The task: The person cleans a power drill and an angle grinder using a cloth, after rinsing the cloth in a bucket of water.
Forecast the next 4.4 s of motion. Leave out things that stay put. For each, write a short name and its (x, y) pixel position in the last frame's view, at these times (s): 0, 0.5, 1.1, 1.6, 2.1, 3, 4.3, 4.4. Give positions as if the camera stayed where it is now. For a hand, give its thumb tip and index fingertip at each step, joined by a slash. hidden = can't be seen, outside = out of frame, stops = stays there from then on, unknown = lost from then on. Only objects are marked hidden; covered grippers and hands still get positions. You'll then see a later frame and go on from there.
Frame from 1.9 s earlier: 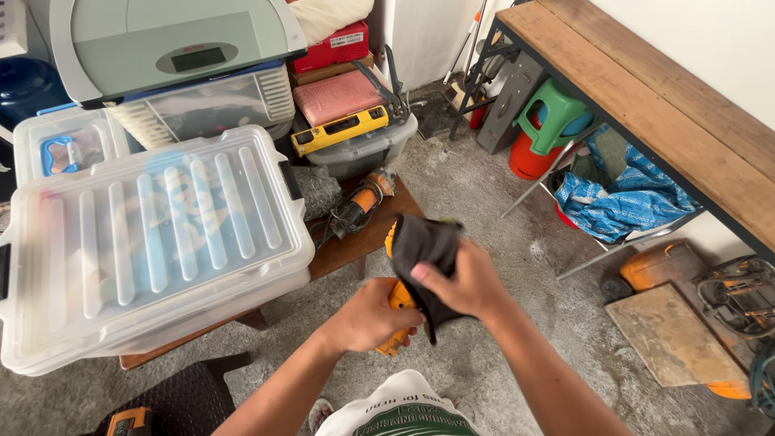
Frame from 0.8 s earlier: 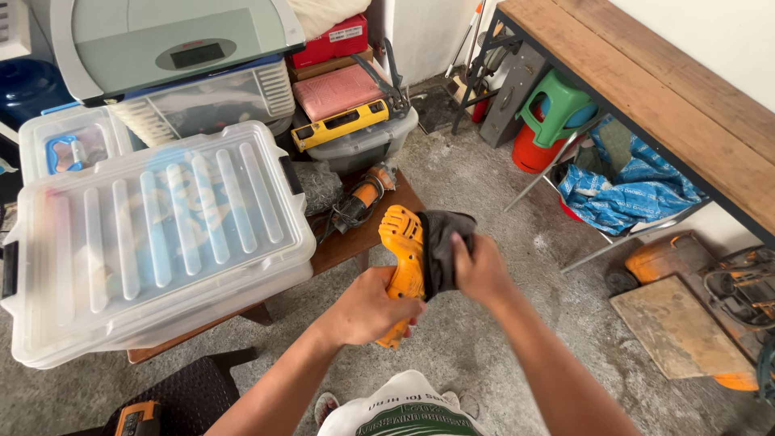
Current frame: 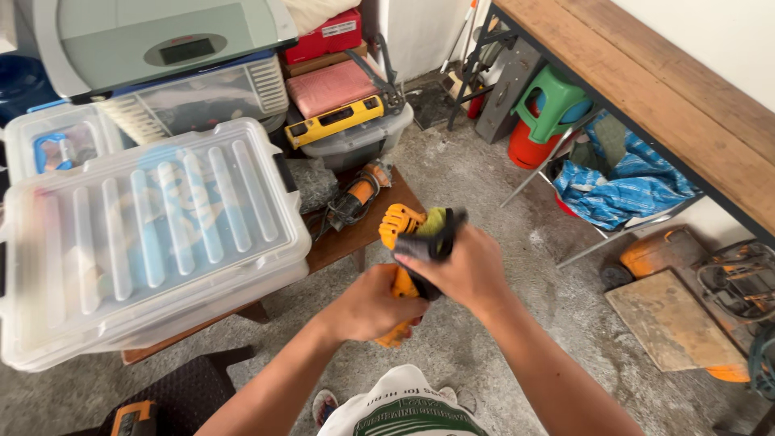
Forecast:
orange cordless drill: (402, 242) (394, 248) (389, 241) (434, 238) (468, 231) (427, 260) (422, 260) (428, 262)
green and dark gray cloth: (430, 246) (413, 263) (488, 266) (396, 286) (445, 312) (428, 328) (414, 330) (413, 331)
left hand: (423, 311)/(416, 309) (412, 323)/(403, 324) (409, 291)/(401, 291) (411, 328)/(401, 254) (414, 327)/(426, 313) (412, 291)/(421, 275) (414, 298)/(434, 282) (415, 299)/(435, 278)
right hand: (400, 267)/(421, 235) (400, 280)/(407, 249) (528, 247)/(475, 238) (433, 267)/(425, 254) (487, 256)/(447, 242) (435, 299)/(433, 257) (423, 313)/(420, 262) (426, 314)/(425, 259)

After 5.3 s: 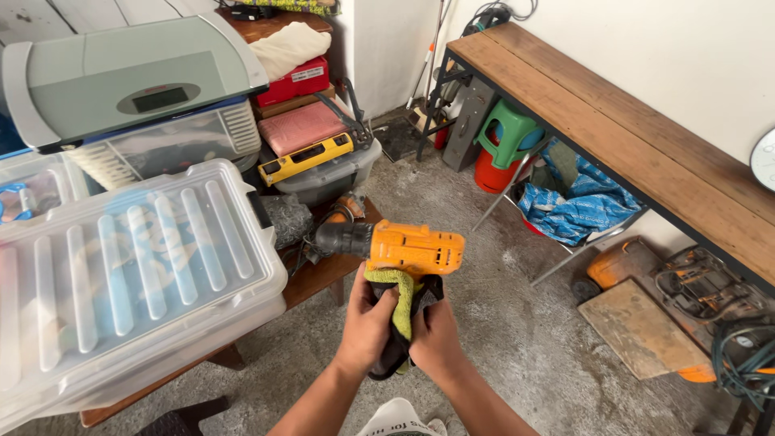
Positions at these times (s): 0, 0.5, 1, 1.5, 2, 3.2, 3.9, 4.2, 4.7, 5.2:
orange cordless drill: (397, 252) (400, 250) (432, 249) (444, 252) (417, 253) (386, 233) (378, 249) (375, 246) (399, 260) (412, 279)
green and dark gray cloth: (397, 309) (404, 309) (432, 314) (440, 319) (431, 309) (415, 325) (412, 320) (404, 317) (386, 313) (408, 330)
left hand: (396, 288)/(394, 262) (399, 282)/(402, 262) (428, 282)/(430, 268) (444, 280)/(455, 278) (428, 286)/(427, 268) (390, 261)/(419, 262) (389, 273)/(415, 275) (388, 279)/(407, 281) (380, 296)/(389, 293) (410, 310)/(404, 284)
right hand: (415, 298)/(410, 278) (416, 294)/(417, 275) (441, 312)/(448, 287) (452, 314)/(443, 301) (434, 319)/(432, 294) (447, 316)/(432, 297) (420, 328)/(418, 309) (416, 333)/(410, 311) (440, 282)/(446, 243) (450, 272)/(444, 266)

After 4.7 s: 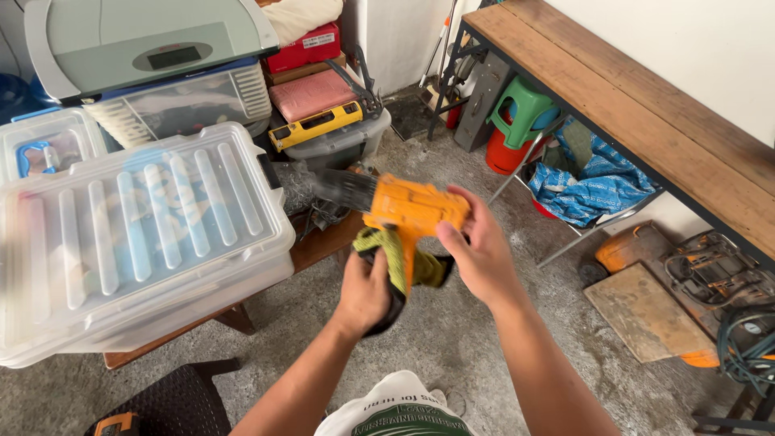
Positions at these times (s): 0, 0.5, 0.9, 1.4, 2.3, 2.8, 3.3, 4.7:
orange cordless drill: (406, 212) (417, 229) (418, 236) (413, 239) (416, 239) (424, 239) (419, 239) (434, 259)
green and dark gray cloth: (391, 266) (411, 277) (403, 284) (408, 292) (398, 294) (394, 287) (392, 267) (391, 227)
left hand: (386, 249)/(395, 248) (414, 258)/(409, 234) (385, 253)/(399, 246) (404, 264)/(409, 242) (380, 253)/(395, 250) (385, 237)/(401, 248) (380, 227)/(394, 235) (374, 195)/(383, 205)
right hand: (444, 227)/(451, 194) (453, 221)/(449, 219) (452, 237)/(449, 229) (447, 243)/(448, 229) (449, 237)/(448, 228) (460, 233)/(454, 230) (453, 232)/(450, 226) (417, 272)/(411, 262)

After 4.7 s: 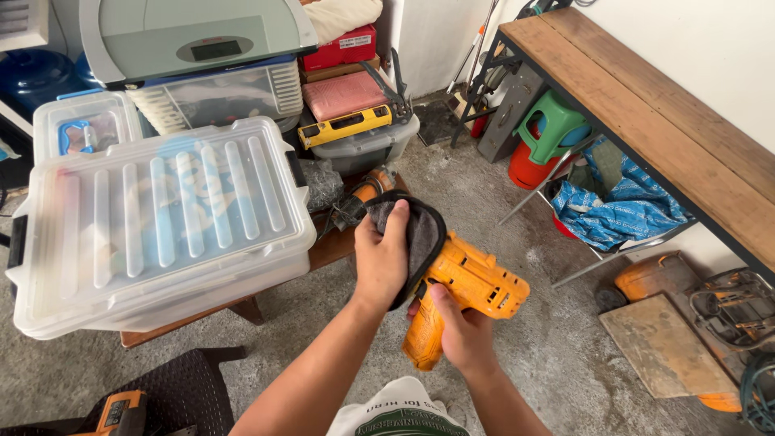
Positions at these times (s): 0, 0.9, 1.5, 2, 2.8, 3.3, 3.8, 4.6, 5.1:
orange cordless drill: (455, 276) (454, 305) (451, 304) (450, 312) (453, 297) (442, 290) (463, 315) (453, 306) (449, 301)
green and dark gray cloth: (414, 240) (374, 257) (375, 259) (399, 267) (387, 268) (377, 264) (404, 233) (408, 255) (418, 274)
left hand: (400, 205)/(408, 216) (394, 225)/(416, 227) (367, 208)/(407, 220) (393, 210)/(407, 237) (351, 207)/(400, 228) (375, 197)/(394, 214) (436, 280)/(448, 264) (453, 312)/(460, 305) (401, 269)/(445, 244)
right hand: (437, 288)/(430, 276) (414, 329)/(436, 260) (415, 329)/(429, 264) (411, 323)/(432, 267) (429, 320)/(415, 300) (405, 311)/(405, 279) (414, 329)/(420, 276) (446, 284)/(435, 263) (431, 317)/(424, 298)

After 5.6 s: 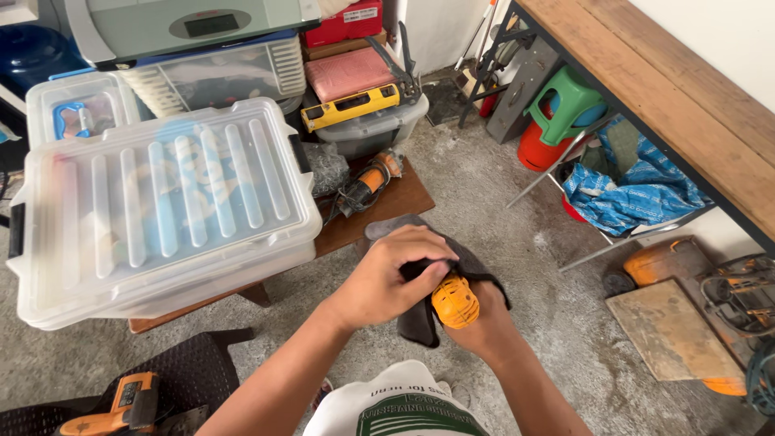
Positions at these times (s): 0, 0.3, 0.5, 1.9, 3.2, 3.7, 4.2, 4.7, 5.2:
orange cordless drill: (454, 300) (459, 303) (464, 297) (467, 260) (476, 245) (491, 241) stops
green and dark gray cloth: (430, 266) (419, 277) (416, 275) (403, 252) (363, 270) (450, 298) (438, 297) (438, 289) (440, 285)
left hand: (442, 271)/(450, 261) (440, 281)/(463, 267) (434, 285)/(458, 256) (376, 220)/(400, 208) (374, 284)/(383, 225) (444, 287)/(455, 270) (458, 288)/(460, 264) (461, 280)/(457, 250) (465, 294)/(465, 262)
right hand: (439, 294)/(437, 278) (431, 301)/(434, 272) (435, 307)/(434, 289) (441, 281)/(439, 262) (531, 249)/(457, 220) (533, 259)/(477, 229) (514, 259)/(490, 230) (493, 262)/(489, 236) (491, 265)/(484, 235)

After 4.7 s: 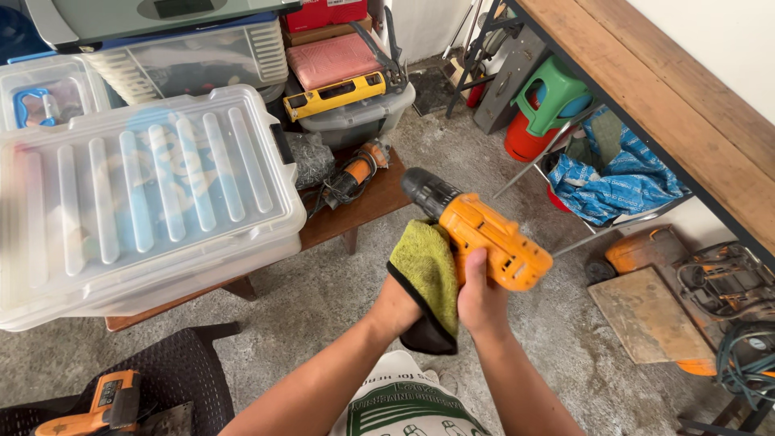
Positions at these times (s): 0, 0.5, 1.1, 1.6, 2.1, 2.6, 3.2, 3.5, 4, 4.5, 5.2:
orange cordless drill: (477, 235) (478, 231) (462, 223) (422, 200) (427, 210) (424, 204) (406, 194) (412, 197) (406, 197) (414, 211) (445, 239)
green and dark gray cloth: (425, 281) (427, 276) (416, 276) (401, 261) (396, 265) (406, 268) (387, 257) (391, 264) (381, 270) (389, 268) (322, 297)
left hand: (449, 271)/(444, 241) (453, 285)/(452, 253) (446, 279)/(439, 236) (402, 223)/(412, 211) (417, 249)/(414, 229) (429, 250)/(430, 230) (396, 219)/(418, 210) (404, 230)/(424, 213) (394, 229)/(419, 214) (399, 247)/(412, 232) (340, 281)/(341, 277)
right hand: (480, 253)/(477, 226) (478, 256)/(471, 225) (455, 252)/(444, 225) (464, 262)/(454, 244) (438, 248)/(436, 244) (426, 274)/(441, 227) (420, 318)/(413, 256) (439, 265)/(425, 220) (434, 272)/(413, 232) (443, 261)/(453, 230) (445, 240)/(446, 230)

